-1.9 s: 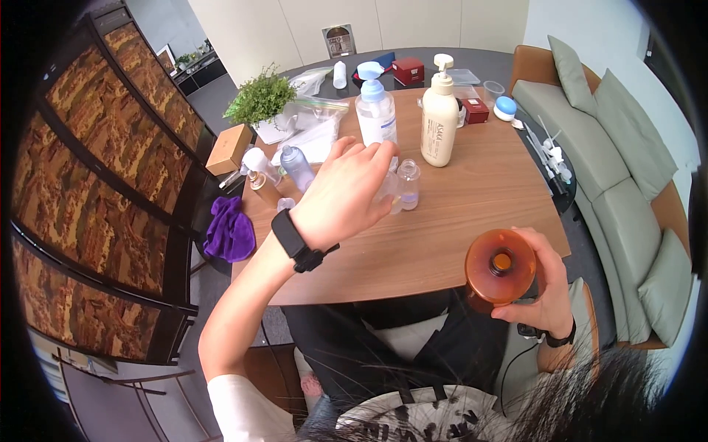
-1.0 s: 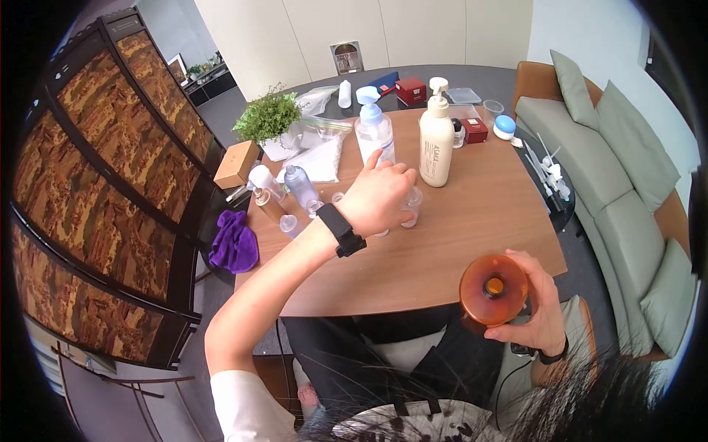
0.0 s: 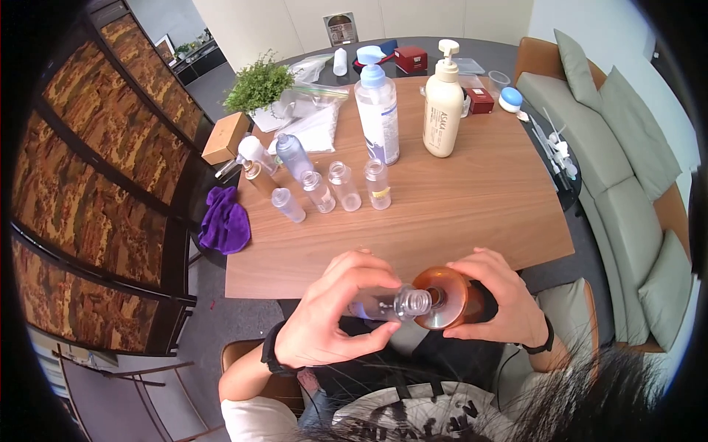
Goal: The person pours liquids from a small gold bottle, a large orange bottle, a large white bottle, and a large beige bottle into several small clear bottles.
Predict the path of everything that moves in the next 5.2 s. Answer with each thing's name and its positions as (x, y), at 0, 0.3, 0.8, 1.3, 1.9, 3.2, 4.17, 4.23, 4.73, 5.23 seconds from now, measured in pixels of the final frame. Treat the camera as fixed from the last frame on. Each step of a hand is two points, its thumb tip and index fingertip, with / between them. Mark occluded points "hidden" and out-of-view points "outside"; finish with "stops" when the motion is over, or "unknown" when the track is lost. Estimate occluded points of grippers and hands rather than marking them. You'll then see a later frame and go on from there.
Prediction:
large orange bottle: (451, 298) (447, 301) (450, 298) (451, 298) (480, 270) (520, 205) (317, 127) (318, 129) (321, 148) (325, 146)
small clear bottle with blue label: (389, 304) (391, 298) (394, 287) (384, 278) (415, 218) (406, 184) stops
left hand: (394, 329)/(394, 285) (383, 318)/(399, 286) (379, 312)/(418, 283) (388, 316)/(426, 284) (414, 238)/(420, 183) (395, 387)/(401, 375) (367, 373)/(383, 360) (369, 375)/(383, 362) (371, 378)/(381, 367) (380, 381)/(397, 370)
right hand: (446, 335)/(451, 268) (443, 338)/(448, 270) (446, 333)/(452, 267) (447, 333)/(453, 267) (480, 313)/(499, 240) (510, 243)/(527, 139) (314, 132)/(279, 72) (318, 136)/(281, 78) (329, 159)/(289, 102) (489, 75)/(500, 76)

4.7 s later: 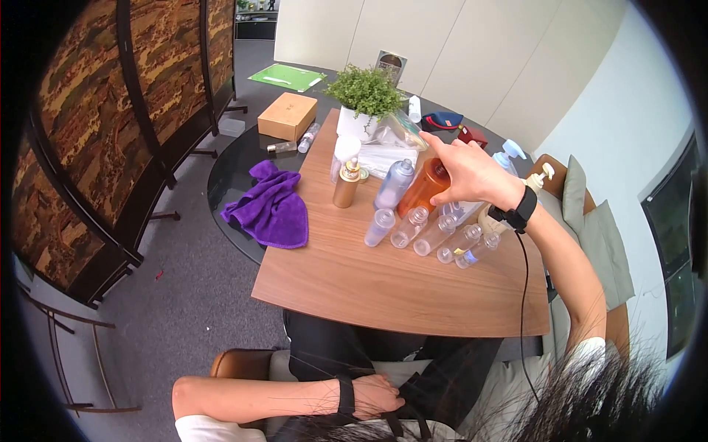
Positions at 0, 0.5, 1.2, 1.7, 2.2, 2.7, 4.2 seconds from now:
black pump head with tube: hidden hidden (551, 277) (598, 243) (533, 213) (537, 168) (450, 157)
left hand: (380, 411)/(390, 401) (370, 415)/(384, 406) (461, 365)/(473, 355) (454, 361)/(452, 358) (443, 329)/(415, 330) (446, 330)/(414, 331) (447, 340)/(422, 341)
right hand: (439, 205)/(426, 136) (579, 210)/(580, 212) (546, 284)/(553, 281) (593, 260)/(601, 242) (543, 233)/(544, 214) (549, 185)/(543, 165) (460, 155)/(463, 145)

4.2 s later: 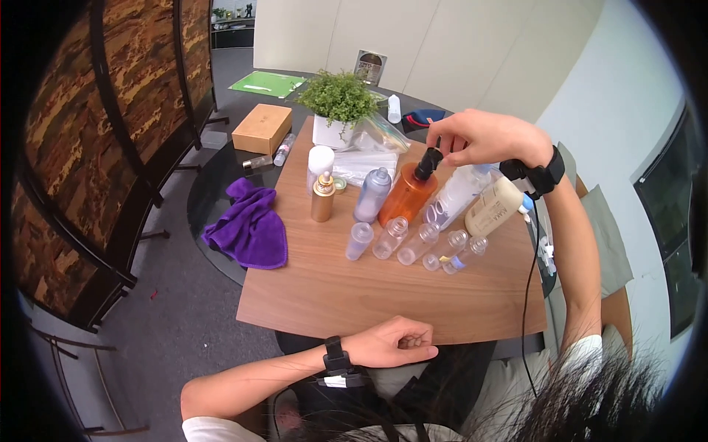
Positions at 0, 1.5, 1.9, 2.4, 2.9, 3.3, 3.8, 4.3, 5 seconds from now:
large white Dove bottle: (456, 197) (456, 197) (456, 197) (507, 179) (445, 358) (435, 359) (434, 389) (429, 384) (428, 361)
blue pump head with tube: (485, 168) (485, 168) (485, 168) (551, 151) (498, 318) (512, 317) (530, 351) (533, 339) (560, 292)
left hand: (436, 353)/(411, 355) (430, 358)/(415, 357) (433, 355)/(420, 356) (428, 354)/(427, 340) (454, 389)/(455, 334) (455, 387)/(452, 338) (439, 417)/(462, 375) (437, 400)/(456, 359) (435, 386)/(448, 342)
right hand: (439, 160)/(443, 148) (442, 135)/(468, 144) (496, 204)/(507, 172) (513, 183)/(520, 156) (482, 368)/(475, 305) (479, 348)/(481, 318) (485, 381)/(483, 358) (493, 360)/(484, 335) (527, 317)/(503, 259)

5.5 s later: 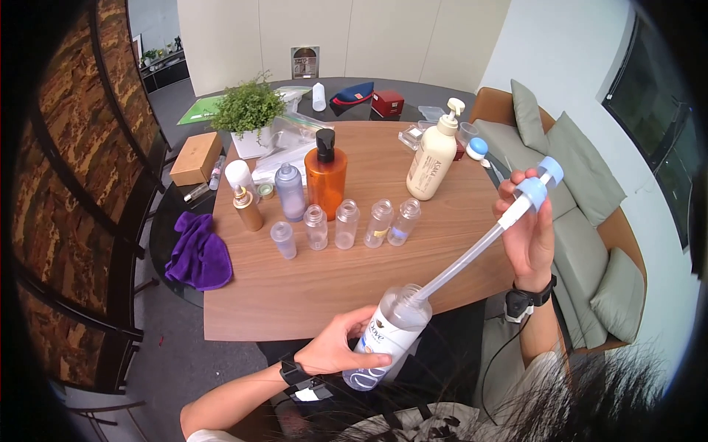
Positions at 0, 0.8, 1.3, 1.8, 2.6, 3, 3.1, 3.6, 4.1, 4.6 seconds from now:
large white Dove bottle: (387, 337) (383, 329) (377, 328) (374, 328) (375, 327) (372, 327) (372, 326) (369, 327) (362, 302) (353, 272)
blue pump head with tube: (529, 197) (533, 206) (577, 195) (539, 209) (525, 221) stops
left hand: (390, 363)/(396, 314) (386, 358)/(390, 306) (383, 359)/(389, 306) (382, 357)/(384, 304) (384, 357)/(383, 303) (382, 358)/(378, 303) (382, 357)/(378, 303) (385, 358)/(384, 300) unknown
right hand: (549, 204)/(521, 168) (550, 216)/(532, 185) (580, 203)/(579, 196) (539, 215)/(542, 207) (539, 234)/(542, 214) (473, 391)/(449, 380) (454, 429)/(430, 403) (472, 403)/(451, 387) (476, 385)/(463, 371) (415, 233)/(419, 193)

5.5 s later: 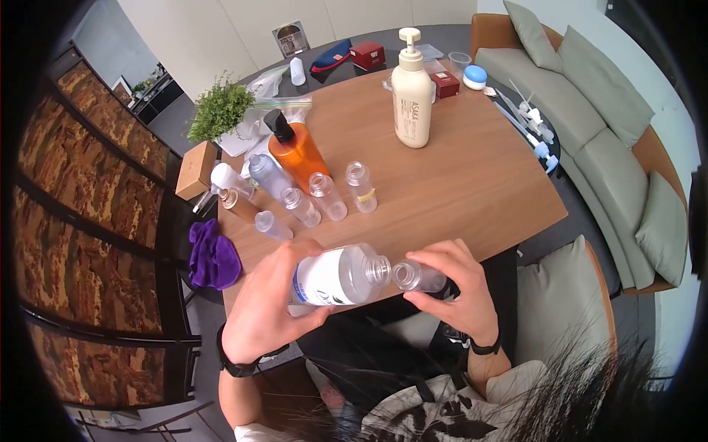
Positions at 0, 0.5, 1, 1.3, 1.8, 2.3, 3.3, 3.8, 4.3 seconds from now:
small clear bottle with yellow label: (362, 188) (362, 188) (362, 188) (362, 188) (362, 188) (362, 188) (362, 188) (371, 265) (373, 268)
small clear bottle with blue label: (420, 278) (402, 281) (404, 287) (405, 291) (401, 290) (426, 185) (390, 188) stops
large white Dove bottle: (330, 277) (304, 278) (299, 285) (297, 286) (301, 286) (302, 270) (279, 253) (275, 258) (266, 256)
left hand: (327, 309)/(317, 253) (306, 305)/(308, 257) (296, 316)/(307, 266) (293, 318)/(307, 270) (300, 316)/(305, 266) (316, 308)/(278, 250) (294, 284)/(256, 233) (281, 284)/(268, 237) (269, 286)/(270, 241)
right hand: (409, 295)/(412, 256) (390, 300)/(391, 262) unknown

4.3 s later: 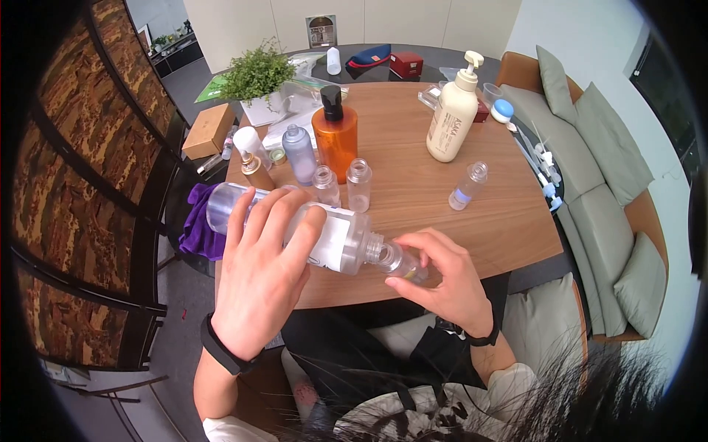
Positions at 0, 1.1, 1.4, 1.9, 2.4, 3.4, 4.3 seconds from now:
small clear bottle with yellow label: (403, 263) (406, 265) (428, 221) (432, 193) (430, 194) stops
large white Dove bottle: (301, 229) (324, 240) (318, 226) (311, 220) (296, 211) (313, 230) (294, 224)
small plain clear bottle: (358, 185) (358, 185) (358, 185) (358, 185) (358, 185) (397, 261) (394, 271)
left hand: (291, 263)/(316, 212) (313, 269)/(323, 216) (320, 262)/(298, 203) (312, 258)/(286, 199) (294, 248)/(268, 187) (298, 262)/(316, 208) (287, 265)/(322, 220)
right hand: (391, 281)/(398, 245) (396, 284)/(405, 247) (425, 238)/(435, 200) (436, 206)/(436, 163) (392, 205)/(406, 139) (388, 279)/(393, 242) (384, 291)/(391, 253)

